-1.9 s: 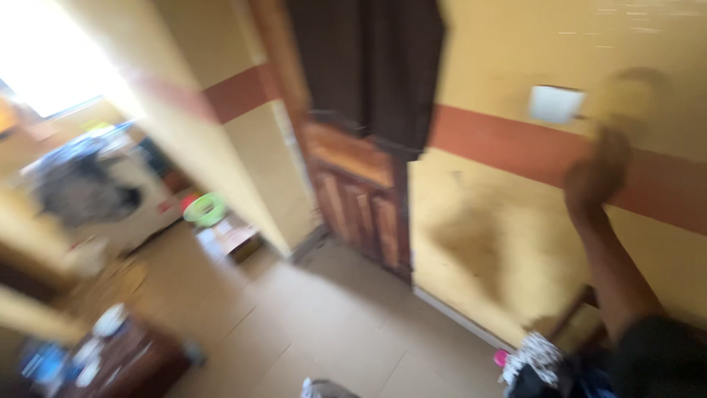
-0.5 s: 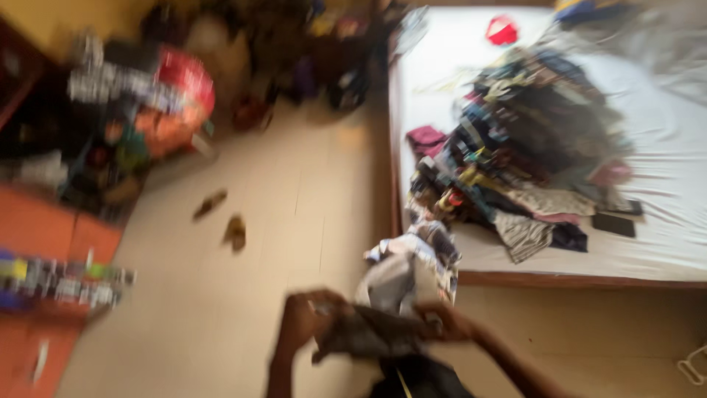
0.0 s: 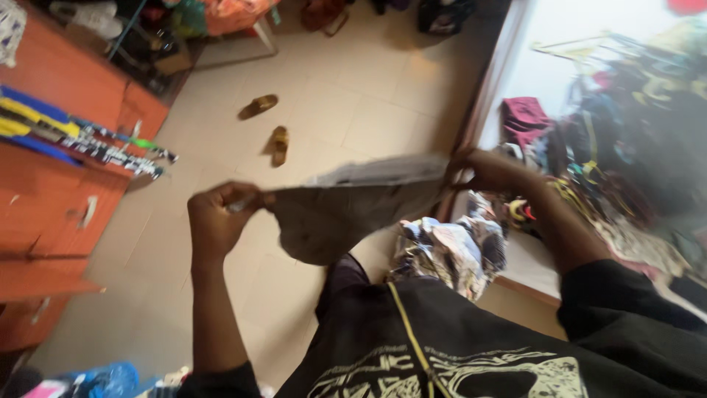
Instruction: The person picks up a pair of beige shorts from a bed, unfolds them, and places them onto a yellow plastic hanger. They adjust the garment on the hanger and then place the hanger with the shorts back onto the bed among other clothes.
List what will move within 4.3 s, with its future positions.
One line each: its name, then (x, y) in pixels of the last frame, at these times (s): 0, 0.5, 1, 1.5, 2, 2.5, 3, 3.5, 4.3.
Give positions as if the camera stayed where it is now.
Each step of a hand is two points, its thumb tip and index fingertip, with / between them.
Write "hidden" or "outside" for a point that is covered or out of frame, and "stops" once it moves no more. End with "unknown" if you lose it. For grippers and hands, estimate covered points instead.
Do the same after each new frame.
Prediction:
beige cargo shorts: (353, 208) (391, 170) (449, 205) (482, 168) (553, 68) (578, 48) (579, 11) (625, 2) (591, 42)
left hand: (269, 198)/(261, 193) (306, 179)/(298, 179) (370, 216)/(373, 209) (412, 210)/(427, 208) (481, 133)/(470, 136) (509, 66)/(507, 65) (547, 7)/(540, 9) (562, 2)/(575, 11) (548, 46)/(548, 51)
right hand: (451, 193)/(447, 187) (470, 174)/(470, 166) (512, 201)/(512, 193) (553, 138)/(556, 132) (615, 16)/(622, 10) outside outside outside outside

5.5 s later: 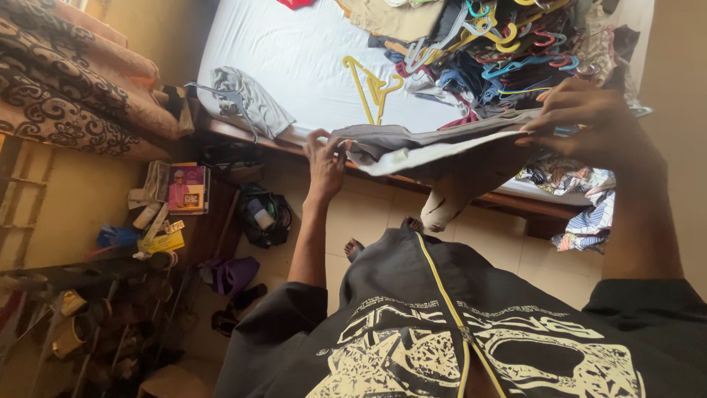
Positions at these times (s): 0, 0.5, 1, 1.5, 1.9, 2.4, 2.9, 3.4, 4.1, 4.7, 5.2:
beige cargo shorts: (436, 160) (450, 158) (451, 147) (413, 140) (379, 166) (358, 153) (303, 70) (303, 70) (295, 91) (302, 109) (298, 114)
left hand: (346, 147)/(345, 141) (385, 190)/(388, 155) (349, 154)/(355, 152) (312, 117)/(318, 110) (293, 170)/(286, 161) (241, 132)/(232, 105) (278, 98)/(267, 83) (294, 220)/(290, 218) (287, 138)/(286, 143) (296, 162)/(293, 151) (293, 163)/(293, 155)
right hand: (525, 144)/(530, 129) (505, 132)/(512, 114) (544, 113)/(544, 99) (530, 98)/(529, 88) (482, 129)/(476, 117) (442, 54)/(447, 53) unknown

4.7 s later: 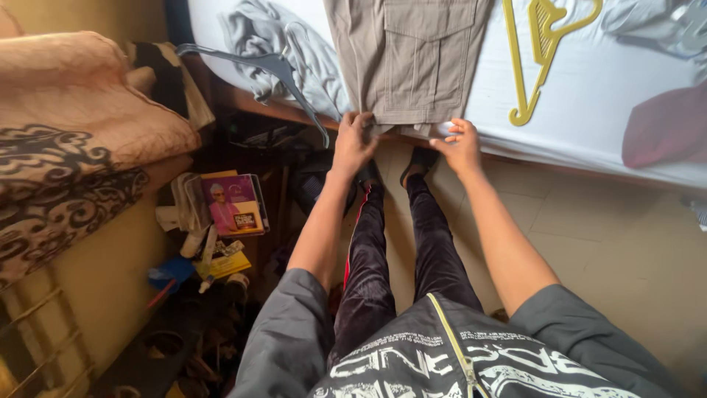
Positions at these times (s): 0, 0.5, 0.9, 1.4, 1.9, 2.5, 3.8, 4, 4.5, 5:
beige cargo shorts: (409, 57) (403, 76) (404, 71) (411, 71) (414, 67) (408, 74) (397, 82) stops
left hand: (375, 140)/(368, 118) (368, 137)/(367, 124) (346, 142)/(346, 137) (372, 142)/(360, 128) (351, 148)/(350, 149) (388, 148)/(375, 147) (355, 155)/(351, 155) (353, 156)/(347, 156) (353, 155)/(350, 152) (356, 154)/(354, 150)
right hand: (433, 142)/(453, 121) (429, 138)/(454, 123) (436, 150)/(424, 148) (422, 148)/(431, 138) (461, 135)/(458, 136) (465, 155)/(459, 138) (442, 146)/(444, 152) (444, 147)/(444, 151) (447, 150)/(445, 152) (449, 151)/(448, 150)

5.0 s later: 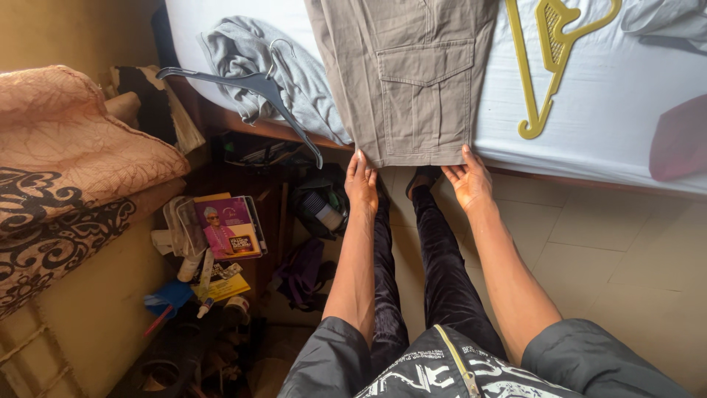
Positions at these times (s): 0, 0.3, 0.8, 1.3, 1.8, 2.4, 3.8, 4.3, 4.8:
beige cargo shorts: (405, 77) (407, 77) (406, 75) (418, 44) hidden hidden outside outside outside
yellow plastic hanger: (550, 42) (550, 42) (550, 42) (550, 42) (550, 42) (550, 42) (550, 42) (625, 14) (597, 97)
left hand: (360, 156)/(358, 151) (361, 158)/(355, 152) (379, 155)/(361, 148) (355, 110)/(353, 93) unknown
right hand: (464, 148)/(462, 146) (465, 150)/(474, 137) (473, 139)/(496, 116) (513, 105)/(512, 85) unknown

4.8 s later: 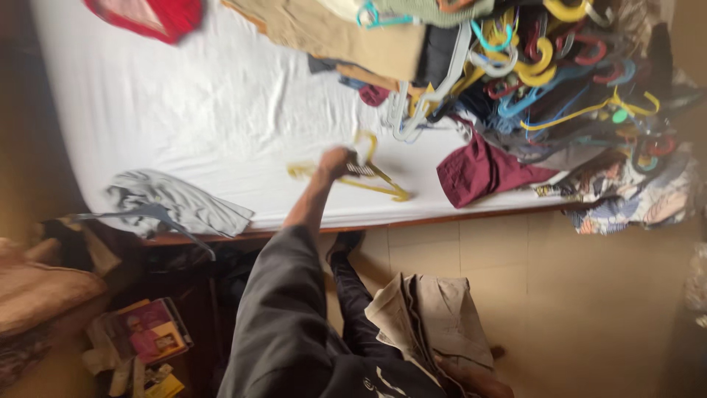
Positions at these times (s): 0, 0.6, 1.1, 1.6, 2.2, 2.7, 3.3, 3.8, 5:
beige cargo shorts: (431, 326) (395, 366) (391, 344) (381, 335) outside (380, 386) outside (348, 302) outside
yellow plastic hanger: (356, 174) (371, 324) outside outside outside outside outside outside outside
left hand: (360, 175)/(357, 159) (343, 276)/(344, 258) outside outside outside outside/(327, 384) (317, 382)/(312, 363) (303, 388)/(300, 362) (291, 390)/(291, 372)
right hand: (443, 353)/(436, 328) outside/(422, 385) (440, 330)/(431, 306) (415, 311)/(418, 287) (379, 357)/(375, 332) (372, 334)/(379, 316) (422, 378)/(400, 334) (434, 279)/(413, 249) (368, 362)/(325, 345)

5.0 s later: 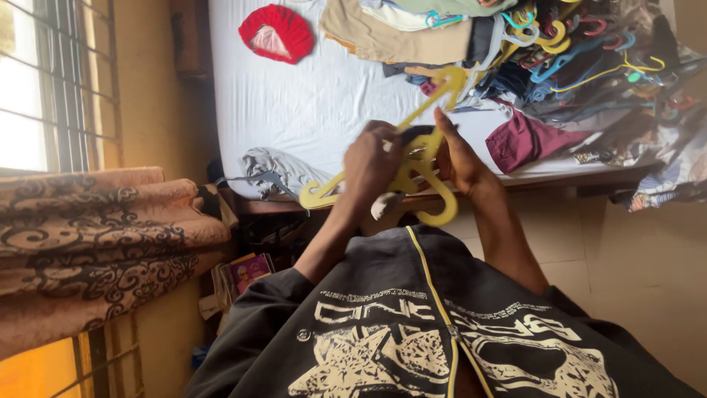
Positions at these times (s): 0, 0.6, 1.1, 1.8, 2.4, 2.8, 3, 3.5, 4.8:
beige cargo shorts: (403, 177) (427, 158) (492, 172) (328, 79) (345, 169) (364, 178) (353, 181) (392, 148) (425, 135)
yellow plastic hanger: (411, 160) (477, 171) (560, 188) (477, 137) (402, 149) (402, 149) (402, 149) (402, 149) hidden
left hand: (399, 139)/(397, 141) (357, 113)/(359, 119) (410, 155)/(412, 161) (345, 105)/(343, 94) (324, 156)/(321, 131) (345, 179)/(341, 130) (340, 175)/(328, 143) (320, 174)/(333, 168) (328, 114)/(328, 113)
right hand: (439, 117)/(413, 138) (500, 125)/(494, 130) (586, 136)/(588, 122) (497, 129)/(488, 131) (382, 137)/(376, 102) (411, 140)/(397, 113) (422, 142)/(409, 129) (467, 115)/(459, 117) (522, 102)/(520, 86)

